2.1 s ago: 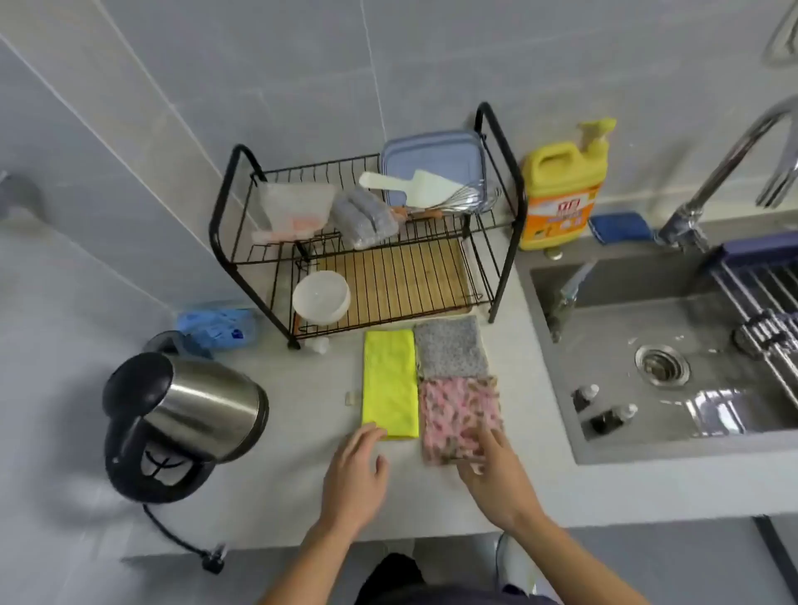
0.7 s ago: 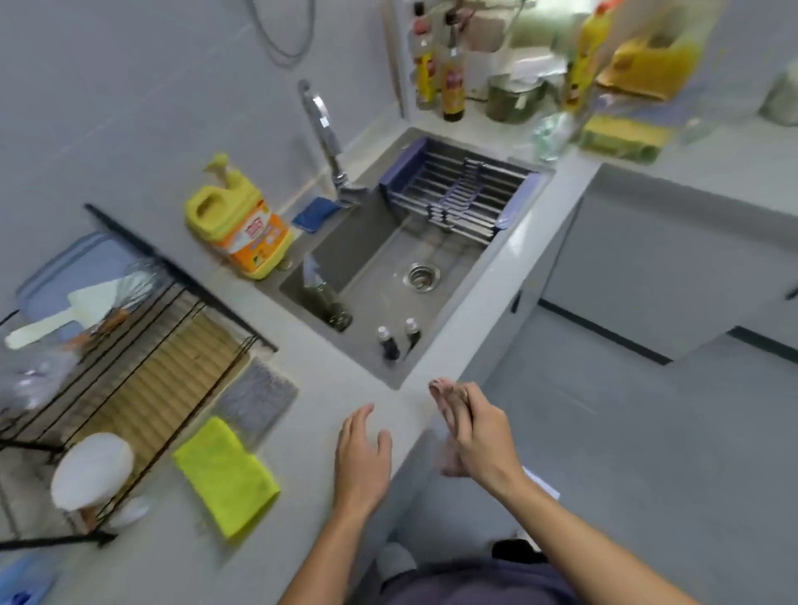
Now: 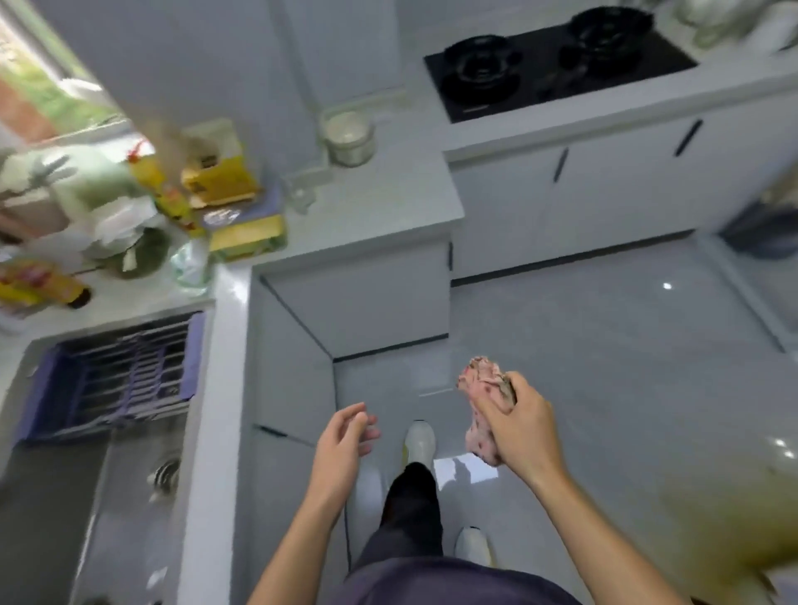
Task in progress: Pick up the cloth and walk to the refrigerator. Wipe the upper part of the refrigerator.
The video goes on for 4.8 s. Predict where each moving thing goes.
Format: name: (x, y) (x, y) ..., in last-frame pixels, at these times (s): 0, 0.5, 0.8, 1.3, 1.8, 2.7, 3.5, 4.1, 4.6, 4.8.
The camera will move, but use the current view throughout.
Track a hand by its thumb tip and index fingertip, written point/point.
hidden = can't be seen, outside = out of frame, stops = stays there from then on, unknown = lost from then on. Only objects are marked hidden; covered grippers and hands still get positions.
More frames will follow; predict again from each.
pink floral cloth: (483, 408) (561, 308) (652, 303) outside outside outside hidden hidden hidden hidden
left hand: (360, 418)/(369, 411) (451, 272)/(461, 275) (548, 244)/(558, 252) (709, 184)/(719, 192) outside outside unknown
right hand: (474, 384)/(489, 402) (580, 294)/(571, 301) (689, 284)/(664, 295) outside outside outside unknown

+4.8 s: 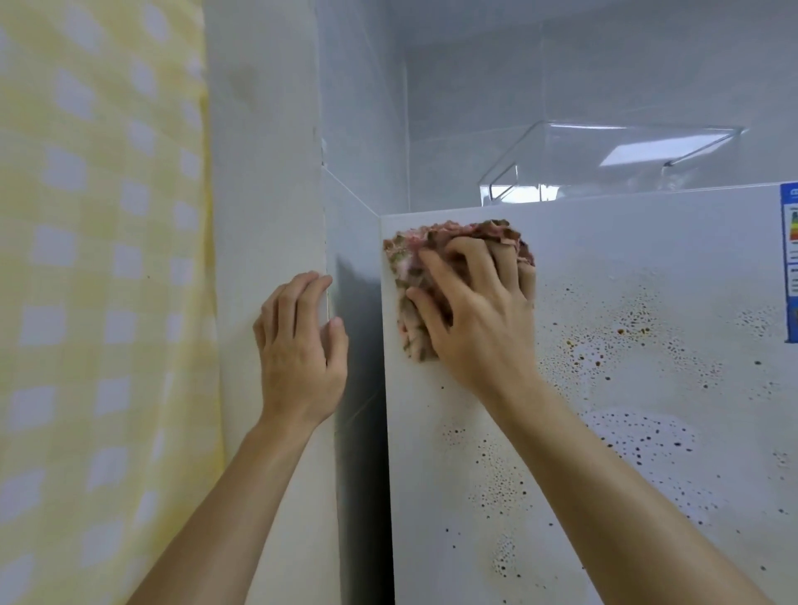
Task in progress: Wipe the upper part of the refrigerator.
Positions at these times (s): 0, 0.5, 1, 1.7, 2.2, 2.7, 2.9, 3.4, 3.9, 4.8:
pink floral cloth: (449, 281) (444, 279) (452, 311) (468, 321) (501, 317) (582, 218) (589, 319) (627, 240) (667, 319) (767, 242)
left hand: (330, 319)/(321, 280) (325, 311)/(309, 264) (330, 313)/(311, 264) (364, 323)/(353, 270) (407, 324)/(398, 270) (446, 326)/(429, 265) (465, 328)/(450, 266) (486, 329)/(481, 264) (541, 337)/(521, 273) (615, 317)/(602, 257)
right hand: (423, 285)/(435, 255) (389, 289)/(408, 227) (406, 312)/(427, 252) (440, 322)/(456, 273) (468, 330)/(486, 272) (557, 224)/(583, 170) (565, 326)/(588, 268) (630, 245)/(634, 209) (649, 331)/(678, 278) (748, 258)/(775, 194)

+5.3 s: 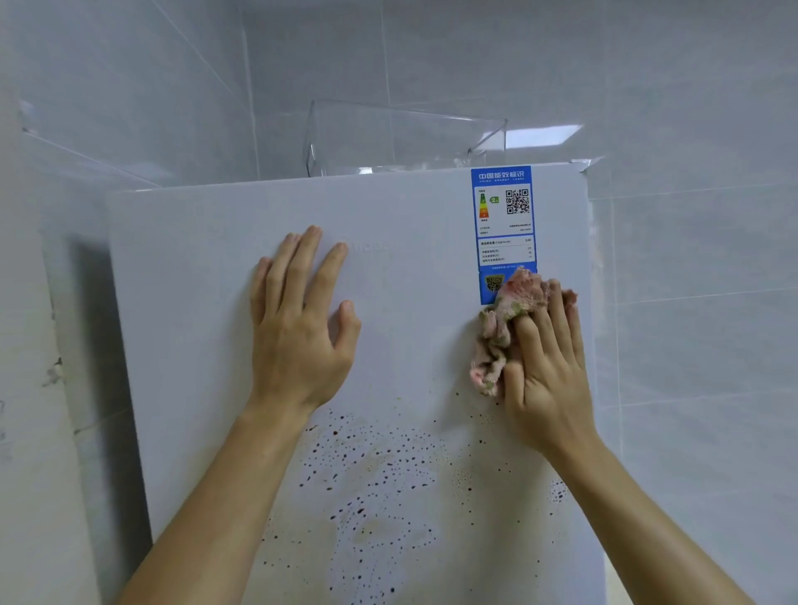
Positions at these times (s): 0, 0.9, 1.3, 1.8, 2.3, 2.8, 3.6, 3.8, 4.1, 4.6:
pink floral cloth: (514, 327) (529, 344) (443, 301) (385, 299) (225, 409) (203, 445) (148, 557) (158, 595) (211, 430) (257, 467)
left hand: (339, 297)/(331, 241) (314, 328)/(295, 271) (296, 343)/(284, 283) (228, 348)/(229, 295) (159, 375)/(171, 317) (137, 377)/(132, 324) (92, 429)/(84, 367) (95, 438)/(86, 379) (99, 451)/(77, 395) (164, 457)/(157, 401)
right hand: (520, 354)/(507, 322) (533, 357)/(536, 332) (450, 314)/(434, 304) (383, 296)/(375, 293) (247, 392)/(243, 403) (213, 434)/(219, 442) (168, 537)/(169, 536) (179, 573)/(173, 567) (236, 431)/(231, 427) (277, 450)/(271, 450)

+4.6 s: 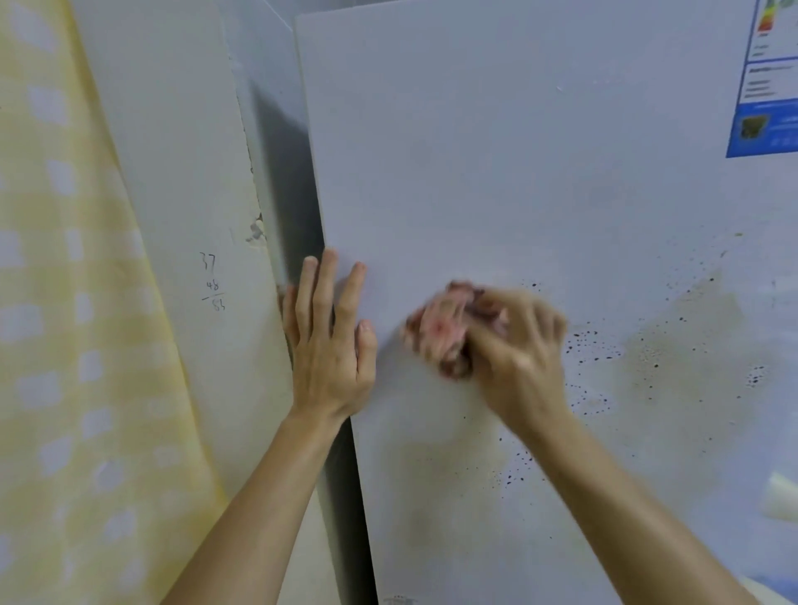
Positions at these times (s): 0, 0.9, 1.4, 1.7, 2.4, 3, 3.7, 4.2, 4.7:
pink floral cloth: (450, 327) (530, 259) (562, 326) (577, 300) (650, 260) (727, 211) (756, 250) (750, 380) (776, 237)
left hand: (358, 314)/(349, 261) (425, 321)/(411, 260) (443, 322)/(437, 256) (455, 323)/(463, 250) (512, 318)/(521, 244) (566, 325)/(571, 240) (593, 313)/(610, 232) (607, 306)/(622, 224) (607, 306)/(611, 225)
right hand: (473, 312)/(461, 313) (553, 278)/(540, 264) (584, 326)/(589, 301) (581, 305)/(594, 297) (673, 264)/(654, 251) (728, 226)/(734, 187) (709, 262)/(793, 199) (724, 395)/(773, 345) (745, 255)/(792, 190)

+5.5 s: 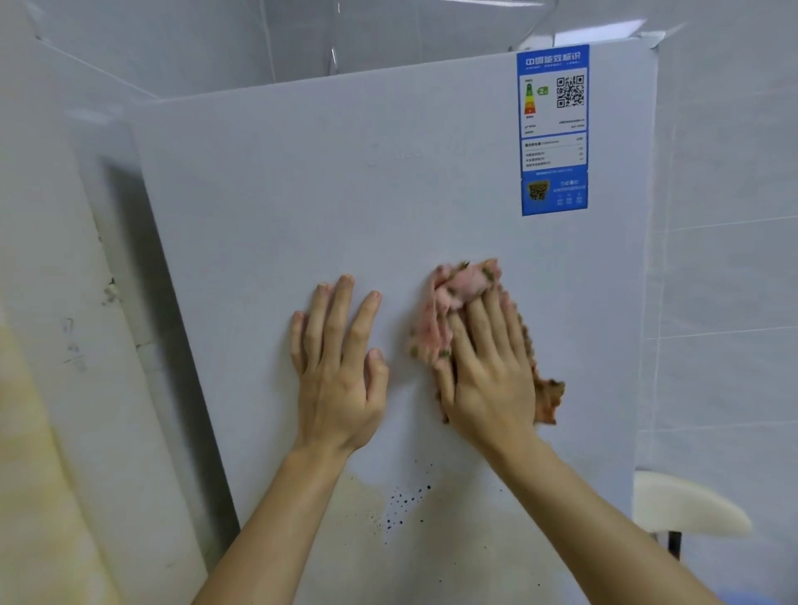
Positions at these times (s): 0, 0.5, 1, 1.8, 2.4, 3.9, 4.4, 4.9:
pink floral cloth: (479, 331) (416, 422) (371, 469) (376, 412) (383, 465) (325, 377) (307, 392) (289, 357)
left hand: (369, 348)/(367, 292) (423, 380)/(430, 369) (336, 389)/(373, 372) (313, 421)/(332, 395) (309, 398)/(350, 397) (279, 338)/(274, 340) (256, 353)/(254, 362) (168, 332)/(158, 293)
right hand: (447, 338)/(456, 294) (403, 337)/(392, 314) (456, 400)/(413, 450) (418, 408)/(412, 428) (446, 379)/(423, 400) (353, 346)/(350, 324) (327, 423)/(314, 353) (263, 353)/(278, 300)

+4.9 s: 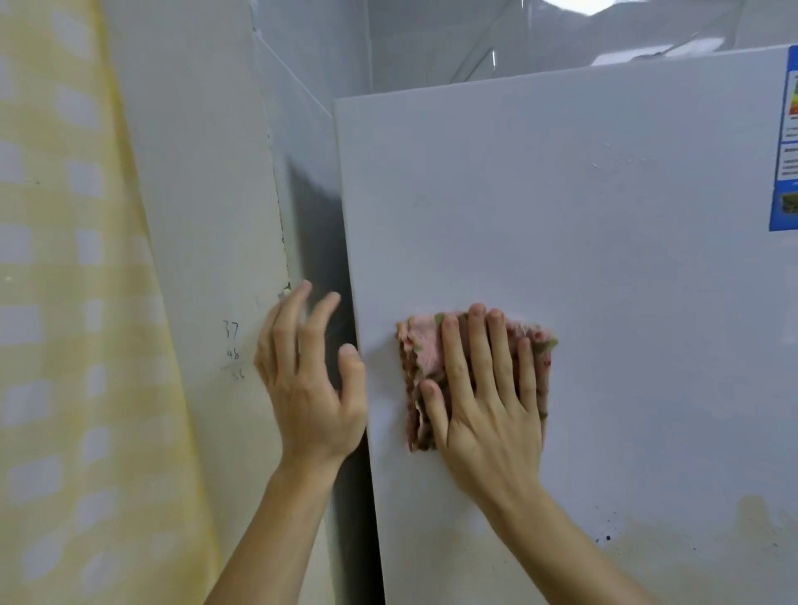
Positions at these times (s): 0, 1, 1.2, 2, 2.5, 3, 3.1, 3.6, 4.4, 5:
pink floral cloth: (473, 378) (395, 141) (401, 174) (554, 117) (590, 375) (692, 222) (685, 332) outside outside outside
left hand: (345, 343)/(332, 299) (289, 282)/(269, 229) (294, 283)/(269, 230) (397, 285)/(383, 228) (462, 319)/(447, 260) (501, 323)/(485, 256) (521, 324)/(506, 255) (594, 330)/(583, 263) (662, 357)/(660, 284) (658, 355)/(658, 285)
right hand: (437, 372)/(463, 314) (331, 154)/(366, 79) (360, 184)/(375, 117) (531, 105)/(562, 46) (568, 374)/(572, 317) (664, 227)/(684, 178) (660, 336)/(673, 287) outside outside outside

